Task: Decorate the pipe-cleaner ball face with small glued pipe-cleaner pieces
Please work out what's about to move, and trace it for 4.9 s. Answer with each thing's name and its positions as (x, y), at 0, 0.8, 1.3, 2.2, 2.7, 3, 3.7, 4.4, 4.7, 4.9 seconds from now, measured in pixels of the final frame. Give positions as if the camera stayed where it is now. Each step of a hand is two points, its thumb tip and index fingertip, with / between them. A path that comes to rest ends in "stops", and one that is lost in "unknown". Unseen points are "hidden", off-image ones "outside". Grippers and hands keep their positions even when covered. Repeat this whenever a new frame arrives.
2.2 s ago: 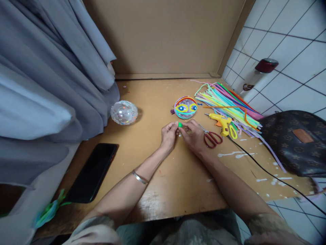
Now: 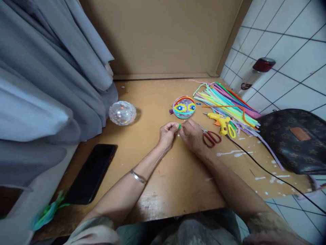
small green pipe-cleaner piece: (179, 127) (180, 128) (181, 128) (170, 118) (173, 117) (174, 118) stops
yellow hot glue gun: (220, 120) (220, 120) (219, 119) (202, 113) (196, 118) stops
left hand: (181, 124)/(178, 128) (182, 125)/(178, 129) (183, 124)/(178, 129) (171, 115)/(168, 119) (174, 115)/(171, 119) (175, 115)/(172, 119) stops
right hand: (181, 126)/(180, 132) (200, 125)/(199, 129) (213, 122)/(224, 125) (197, 119)/(204, 116) (195, 123)/(199, 122) (196, 123)/(199, 120) stops

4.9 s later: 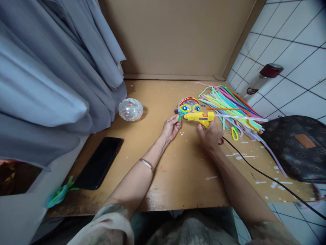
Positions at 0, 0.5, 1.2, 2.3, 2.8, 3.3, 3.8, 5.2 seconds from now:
small green pipe-cleaner piece: (180, 118) (179, 117) (180, 118) (183, 119) (188, 123) (189, 128) stops
yellow hot glue gun: (201, 118) (201, 118) (202, 118) (219, 117) (220, 120) stops
left hand: (181, 116)/(178, 118) (180, 116)/(177, 118) (181, 116)/(177, 119) (185, 117)/(181, 122) (190, 121)/(185, 126) (192, 125)/(187, 129) (191, 129)/(188, 131) (194, 126)/(188, 129)
right hand: (201, 124)/(204, 122) (201, 125)/(203, 123) (201, 125)/(204, 122) (218, 122)/(222, 121) (193, 125)/(190, 125) (191, 125)/(193, 128) (192, 129)/(192, 131) (191, 128)/(193, 129)

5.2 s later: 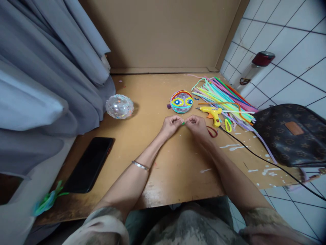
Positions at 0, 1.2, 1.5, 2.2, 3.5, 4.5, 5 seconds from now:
small green pipe-cleaner piece: (183, 124) (184, 121) (183, 121) (181, 119) stops
left hand: (187, 120)/(181, 124) (186, 117)/(183, 120) (186, 117)/(181, 121) (183, 115)/(180, 121) (183, 113)/(178, 121) (186, 115)/(180, 121) (184, 114)/(179, 120)
right hand: (185, 122)/(187, 124) (183, 117)/(193, 124) (182, 116)/(192, 126) (182, 116)/(191, 127) (183, 115)/(188, 126) (181, 117)/(184, 128) (180, 119)/(181, 128)

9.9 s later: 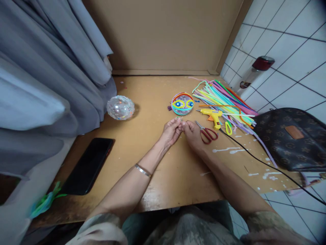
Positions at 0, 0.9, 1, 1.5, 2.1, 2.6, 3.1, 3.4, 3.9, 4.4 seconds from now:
left hand: (184, 116)/(179, 122) (183, 116)/(179, 123) (185, 117)/(180, 125) (188, 121)/(186, 126) (184, 119)/(181, 123) (185, 119)/(180, 125) (187, 119)/(181, 125) stops
right hand: (181, 121)/(182, 129) (183, 121)/(185, 128) (184, 121)/(186, 128) (184, 118)/(187, 123) (189, 117)/(192, 126) (184, 121)/(183, 121) (184, 121)/(182, 125) (184, 123)/(185, 129) (191, 116)/(195, 125) (183, 119)/(185, 126)

